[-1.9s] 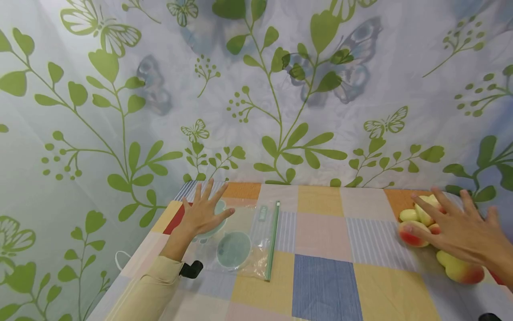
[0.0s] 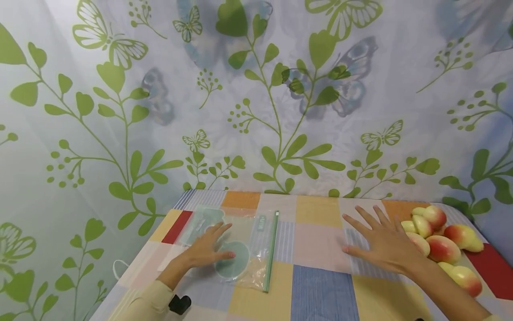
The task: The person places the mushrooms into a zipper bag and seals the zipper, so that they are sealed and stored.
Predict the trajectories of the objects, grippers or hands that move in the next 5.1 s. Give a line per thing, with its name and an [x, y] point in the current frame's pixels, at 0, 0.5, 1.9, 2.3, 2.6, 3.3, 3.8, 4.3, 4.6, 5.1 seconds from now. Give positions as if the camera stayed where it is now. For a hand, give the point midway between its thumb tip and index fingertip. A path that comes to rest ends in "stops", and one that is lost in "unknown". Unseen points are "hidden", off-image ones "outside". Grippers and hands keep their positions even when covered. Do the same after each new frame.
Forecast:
left hand: [236, 240] [241, 250] [240, 252] [238, 252] [236, 250] [233, 243] [237, 238] [240, 238] [238, 241] [242, 244]
right hand: [347, 231] [321, 236] [272, 256] stops

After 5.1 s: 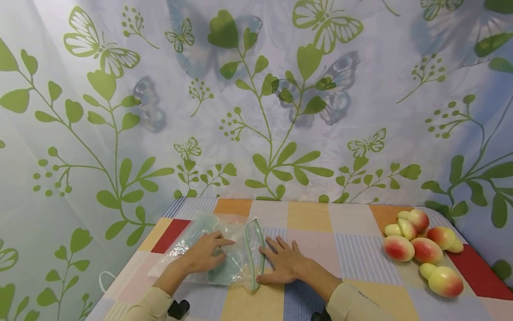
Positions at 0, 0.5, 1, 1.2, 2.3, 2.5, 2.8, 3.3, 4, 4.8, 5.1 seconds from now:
left hand: [234, 250] [239, 252] [240, 247] [240, 246] [245, 246] [246, 246] [243, 244] [243, 243] [248, 244] stops

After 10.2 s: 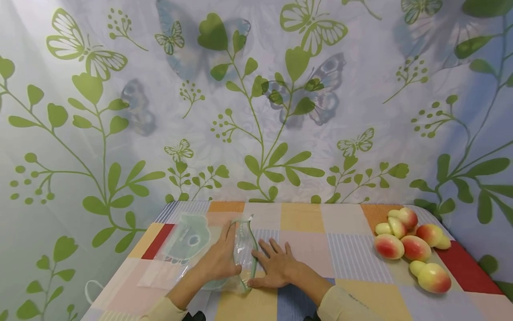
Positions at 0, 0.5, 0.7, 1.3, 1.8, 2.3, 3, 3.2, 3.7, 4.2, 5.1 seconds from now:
left hand: [240, 245] [245, 258] [247, 261] [247, 264] [251, 264] [252, 264] [250, 265] stops

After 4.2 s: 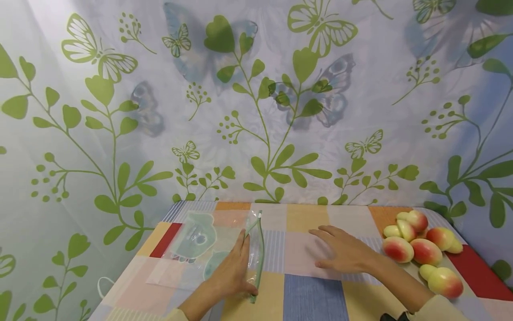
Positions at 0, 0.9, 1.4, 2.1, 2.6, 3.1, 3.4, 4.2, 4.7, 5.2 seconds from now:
yellow toy mushroom with red cap: [442, 282] [442, 282] [442, 282] [442, 282] [442, 282] [440, 280] [437, 280] [429, 270] [412, 265] [389, 257]
right hand: [317, 248] [356, 247] [387, 251] [428, 268] [431, 276] [436, 281] [432, 278] [427, 268] [410, 266] [385, 256]

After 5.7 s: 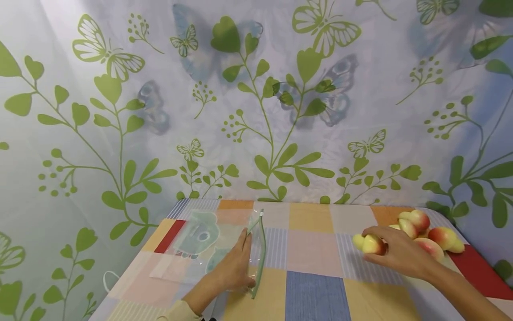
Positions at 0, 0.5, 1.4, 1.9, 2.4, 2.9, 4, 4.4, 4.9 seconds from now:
yellow toy mushroom with red cap: [370, 244] [346, 238] [320, 235] [307, 235] [296, 234] [280, 236] [261, 236] stops
right hand: [367, 248] [343, 243] [318, 239] [306, 240] [294, 239] [278, 241] [260, 237] [259, 239] [258, 235]

